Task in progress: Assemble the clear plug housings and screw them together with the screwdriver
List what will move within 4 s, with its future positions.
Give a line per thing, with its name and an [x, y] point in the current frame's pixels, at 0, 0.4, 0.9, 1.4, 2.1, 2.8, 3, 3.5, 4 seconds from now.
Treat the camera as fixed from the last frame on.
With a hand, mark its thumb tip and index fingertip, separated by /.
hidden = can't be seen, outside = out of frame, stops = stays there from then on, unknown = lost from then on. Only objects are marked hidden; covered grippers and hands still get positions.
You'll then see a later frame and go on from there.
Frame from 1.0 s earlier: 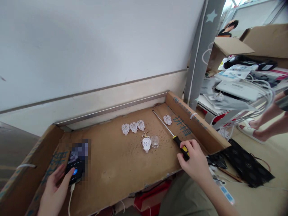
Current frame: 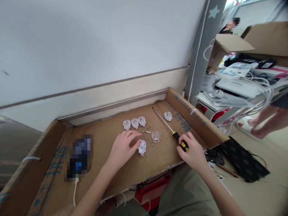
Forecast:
clear plug cover: [156, 136] [156, 136] [156, 133] [148, 125] [147, 128] [150, 124] [152, 123] [151, 123] [145, 126]
brass plug pin: [148, 132] [148, 132] [148, 132] [148, 132] [148, 132] [148, 132] [148, 132] [146, 131] [143, 126]
left hand: [141, 140]/[143, 136] [142, 133]/[143, 133] [141, 130]/[142, 128] [139, 128]/[139, 126] [142, 127]/[141, 127] [140, 127]/[140, 124] [144, 132]/[144, 130] [145, 133]/[144, 133] [140, 129]/[141, 127]
right hand: [181, 146]/[181, 145] [181, 145]/[180, 144] [151, 131]/[153, 127] [144, 127]/[146, 122] [141, 129]/[141, 126] [149, 122]/[148, 119] [153, 118]/[152, 116] [152, 119]/[151, 117] [145, 127]/[145, 118]

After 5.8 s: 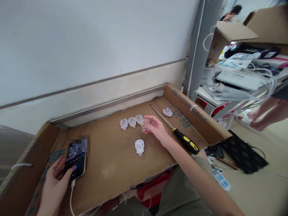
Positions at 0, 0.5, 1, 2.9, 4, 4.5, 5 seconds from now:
clear plug cover: [145, 125] [147, 122] [151, 134] [153, 132] stops
right hand: [143, 125]/[144, 118] [145, 129]/[145, 119] [152, 137]/[148, 127] [156, 129]/[156, 126] [156, 128]/[156, 124] [156, 129]/[155, 126] [156, 131]/[154, 128]

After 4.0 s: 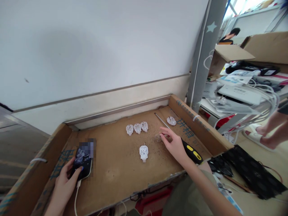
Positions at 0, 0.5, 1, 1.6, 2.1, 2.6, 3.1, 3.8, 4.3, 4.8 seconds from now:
clear plug cover: [160, 137] [158, 138] [158, 137] [157, 137] [157, 137] [157, 138] [157, 138] [155, 137] [154, 134] [157, 133]
left hand: [81, 165]/[74, 158] [81, 165]/[75, 158] [80, 165]/[75, 157] [81, 165]/[75, 157] [81, 165]/[76, 158] [83, 157]/[72, 151] [159, 143]/[160, 133] [156, 140]/[156, 129] [157, 139]/[155, 128] [161, 141]/[156, 130]
right hand: [161, 135]/[161, 130] [161, 136]/[160, 132] [161, 138]/[158, 135] [161, 139]/[158, 136] [163, 137]/[159, 135] [161, 138]/[159, 135] [160, 137]/[161, 134] [161, 138]/[160, 134] [161, 138]/[158, 135] [161, 136]/[160, 130]

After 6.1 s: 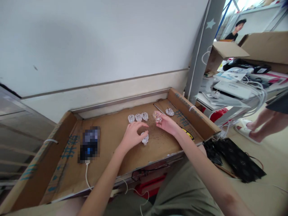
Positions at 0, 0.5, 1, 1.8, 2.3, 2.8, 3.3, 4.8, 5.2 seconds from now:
black and yellow screwdriver: [183, 131] [183, 131] [183, 131] [183, 131] [183, 131] [183, 131] [183, 131] [180, 126] [220, 132]
white plug base: [145, 138] [146, 137] [145, 118] [146, 120] [147, 120] [149, 116] [149, 117] [132, 116] [131, 117]
clear plug cover: [157, 116] [157, 114] [155, 117] [149, 122] [149, 123] [150, 119] [149, 121] [132, 118] [131, 119]
left hand: [148, 132]/[149, 128] [151, 145]/[148, 133] [150, 125]/[143, 109] [150, 128]/[146, 113] [150, 128]/[146, 113] [147, 120]/[147, 117] [146, 121]/[147, 117] [137, 116]/[131, 112] [135, 117]/[129, 112]
right hand: [158, 114]/[153, 115] [159, 112]/[154, 113] [156, 114]/[154, 114] [151, 120]/[151, 117] [150, 121]/[150, 116] [150, 120]/[150, 114] [151, 120]/[150, 117] [186, 135]/[189, 127] [218, 115]/[220, 126]

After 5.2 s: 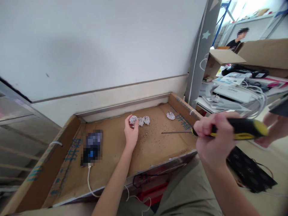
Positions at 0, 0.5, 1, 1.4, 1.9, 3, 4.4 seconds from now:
black and yellow screwdriver: [215, 130] [187, 141] [184, 153] [179, 151] [219, 140] [204, 149] [207, 144]
white plug base: [133, 120] [133, 119] [134, 120] [138, 120] [156, 136] stops
clear plug cover: [133, 122] [133, 121] [134, 122] [138, 122] [157, 139] stops
small metal screw: [147, 134] [147, 134] [147, 134] [146, 135] [160, 123] [153, 128] [156, 129]
left hand: [137, 119]/[131, 115] [137, 119]/[132, 114] [139, 120]/[134, 114] [141, 121]/[137, 116] [158, 135]/[157, 131] [152, 129]/[154, 128] [155, 131]/[157, 129]
right hand: [215, 116]/[218, 126] [190, 129]/[188, 138] [183, 142]/[180, 148] [172, 147]/[174, 149] [240, 132]/[227, 144] [267, 164]/[234, 164] [277, 149]/[235, 153]

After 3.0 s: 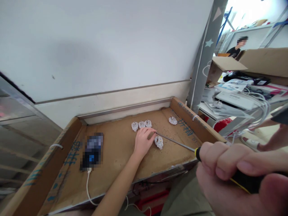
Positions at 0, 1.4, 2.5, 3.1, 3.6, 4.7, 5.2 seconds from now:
black and yellow screwdriver: [220, 162] [222, 158] [214, 117] [206, 117] [206, 118] [201, 118] [193, 108]
small metal screw: [156, 133] [159, 134] [160, 138] stops
left hand: [155, 134]/[156, 133] [158, 136]/[160, 134] [164, 146]/[161, 137] [162, 141]/[158, 140] [159, 141]/[160, 140] [159, 141]/[159, 141] [162, 142]/[160, 140]

